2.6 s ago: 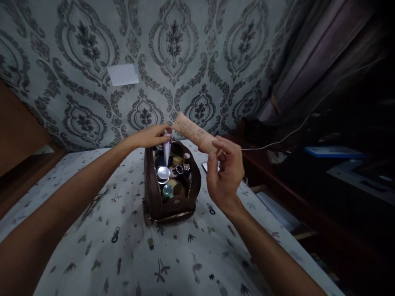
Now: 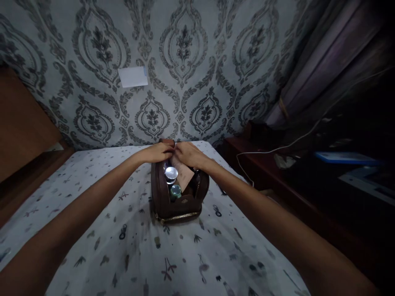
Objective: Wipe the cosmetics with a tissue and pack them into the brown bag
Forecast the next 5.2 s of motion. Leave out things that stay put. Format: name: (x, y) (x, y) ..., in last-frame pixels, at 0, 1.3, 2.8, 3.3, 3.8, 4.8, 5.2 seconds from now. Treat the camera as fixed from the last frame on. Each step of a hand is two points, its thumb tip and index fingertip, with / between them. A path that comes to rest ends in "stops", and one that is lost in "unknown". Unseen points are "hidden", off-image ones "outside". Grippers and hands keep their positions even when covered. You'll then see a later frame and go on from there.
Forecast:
red bottle with silver cap: (171, 174) (172, 155) (174, 171) (172, 172) (171, 172) (175, 174) (175, 172)
left hand: (170, 154)/(176, 154) (179, 160)/(180, 149) (170, 154)/(174, 146) (168, 155)/(171, 146) (168, 154)/(171, 146) (177, 158)/(176, 146) (170, 155)/(171, 140)
right hand: (177, 150)/(173, 154) (182, 168)/(178, 166) (184, 155)/(180, 151) (179, 155)/(179, 157) (173, 152)/(170, 154) (173, 142)/(171, 147) (167, 142)/(167, 149)

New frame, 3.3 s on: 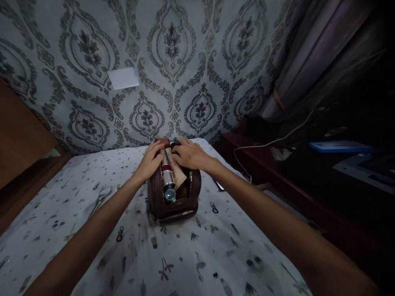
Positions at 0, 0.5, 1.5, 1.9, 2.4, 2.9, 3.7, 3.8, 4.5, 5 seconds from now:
peach cosmetic tube: (177, 170) (176, 175) (179, 170) (179, 170) (180, 174) (181, 172) (179, 173) (180, 173) (180, 172) (182, 183)
left hand: (161, 154)/(165, 145) (161, 154)/(165, 146) (171, 157)/(170, 146) (164, 154)/(164, 140) (169, 164)/(165, 147) (176, 188)/(174, 162) (161, 133)/(161, 139) (162, 133)/(163, 137) (164, 132)/(160, 129) (161, 146)/(165, 143)
right hand: (173, 154)/(173, 156) (167, 151)/(164, 153) (167, 142)/(165, 147) (161, 142)/(161, 148) (160, 148)/(157, 151) (161, 149)/(155, 143) (161, 149)/(161, 150) (161, 149)/(161, 150) (159, 145)/(160, 141) (178, 154)/(174, 153)

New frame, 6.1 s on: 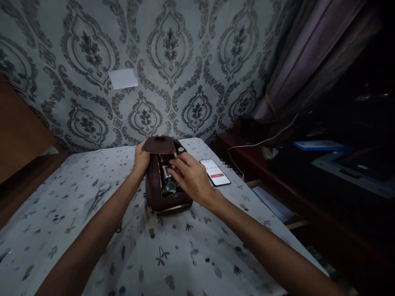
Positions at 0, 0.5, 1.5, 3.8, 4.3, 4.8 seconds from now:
left hand: (157, 144)/(158, 143) (157, 152)/(162, 148) (172, 179)/(170, 159) (158, 137)/(156, 138) (155, 137)/(153, 136) (155, 136)/(154, 135)
right hand: (171, 166)/(169, 166) (178, 158)/(172, 152) (181, 162)/(174, 154) (174, 177)/(170, 162) (170, 179)/(170, 162) unknown

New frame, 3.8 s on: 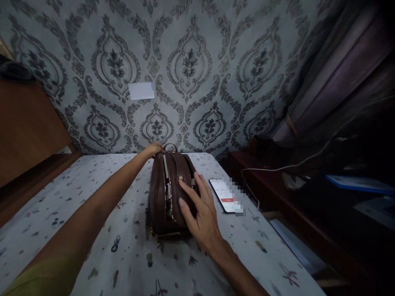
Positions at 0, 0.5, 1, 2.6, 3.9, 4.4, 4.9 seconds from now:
left hand: (167, 149)/(165, 150) (165, 148)/(163, 147) (165, 148)/(164, 147) (182, 148)/(177, 147) (168, 151)/(164, 153) (167, 155)/(166, 153) (166, 165)/(167, 154)

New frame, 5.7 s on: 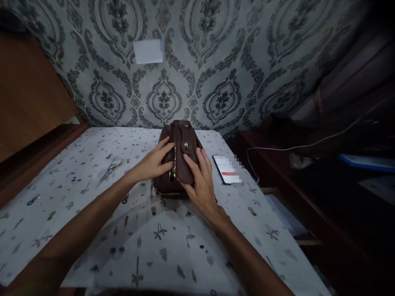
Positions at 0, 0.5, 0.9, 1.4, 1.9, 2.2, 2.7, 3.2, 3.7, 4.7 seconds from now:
left hand: (176, 162)/(180, 142) (176, 172)/(177, 144) (178, 168)/(181, 153) (178, 174)/(181, 163) (177, 174)/(181, 164) (176, 174)/(181, 165) (178, 175)/(181, 166) (185, 176)/(182, 135) (185, 174)/(179, 137) (175, 172)/(175, 149)
right hand: (180, 175)/(184, 153) (183, 175)/(183, 153) (193, 173)/(188, 153) (188, 170)/(189, 156) (200, 162)/(197, 152) (201, 154)/(197, 152) (197, 141)/(195, 141) (202, 158)/(193, 155) (194, 163)/(183, 163) (186, 165)/(186, 150)

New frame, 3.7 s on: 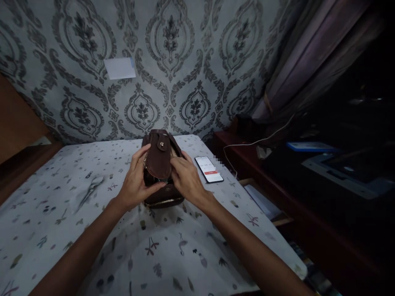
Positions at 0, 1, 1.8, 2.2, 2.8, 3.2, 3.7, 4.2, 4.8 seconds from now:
left hand: (167, 182)/(156, 147) (158, 181)/(156, 158) (140, 132)/(142, 136) (165, 128)/(159, 137) (172, 134)/(165, 139) (174, 131)/(170, 134) (165, 134)/(168, 137) (169, 133)/(166, 137) (174, 139)/(172, 141)
right hand: (175, 169)/(165, 170) (168, 172)/(167, 158) (161, 182)/(162, 161) (163, 183)/(164, 162) (163, 184)/(163, 164) (161, 184)/(163, 164) (156, 186)/(163, 163) (155, 187)/(163, 163) (155, 186)/(165, 158)

